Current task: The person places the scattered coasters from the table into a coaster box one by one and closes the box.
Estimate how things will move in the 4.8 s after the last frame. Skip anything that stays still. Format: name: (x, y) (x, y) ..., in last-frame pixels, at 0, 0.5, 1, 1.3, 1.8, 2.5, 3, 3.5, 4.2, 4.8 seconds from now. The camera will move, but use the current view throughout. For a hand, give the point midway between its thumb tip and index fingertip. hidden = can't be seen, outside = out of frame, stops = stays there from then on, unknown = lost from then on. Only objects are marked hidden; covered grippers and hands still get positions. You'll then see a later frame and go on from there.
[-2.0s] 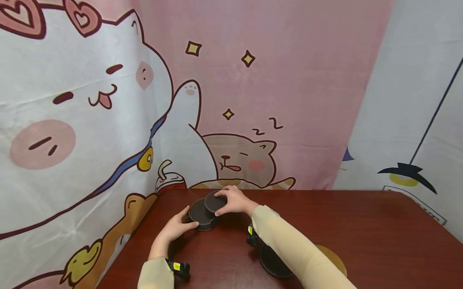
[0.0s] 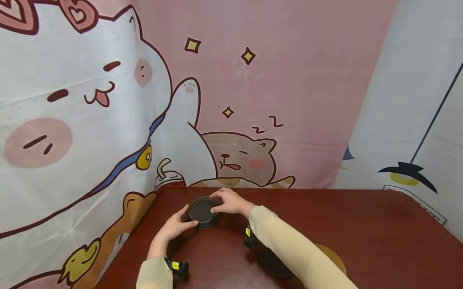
dark round coaster: (274, 262) (274, 262) (274, 262) (282, 259) (282, 260) (283, 243) (282, 221) (279, 212) (250, 220) (220, 209)
right hand: (215, 205) (244, 214) (270, 247) (283, 258) (283, 263) (284, 248) (284, 227) (283, 219) (254, 226) (225, 214)

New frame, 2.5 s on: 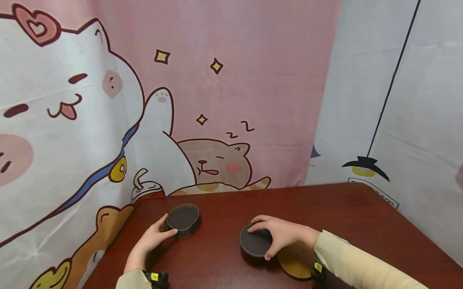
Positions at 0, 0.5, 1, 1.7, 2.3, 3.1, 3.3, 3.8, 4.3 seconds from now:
dark round coaster: (257, 240) (254, 220) (251, 211) (226, 221) (198, 214) (182, 213) (181, 213) (179, 217) (183, 217)
right hand: (260, 245) (258, 226) (256, 218) (231, 227) (203, 219) (187, 217) (185, 216) (184, 219) (200, 218)

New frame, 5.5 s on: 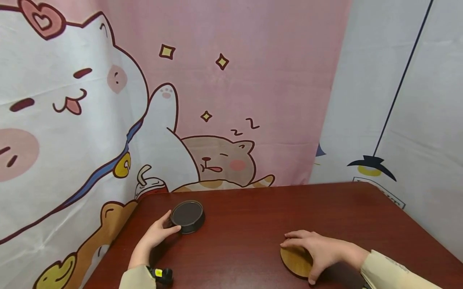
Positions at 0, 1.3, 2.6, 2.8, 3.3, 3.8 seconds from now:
round wooden lid: (300, 258) (286, 230) (216, 222) (207, 218) (188, 211) (179, 212)
right hand: (299, 262) (287, 237) (220, 227) (211, 224) (193, 215) (184, 215)

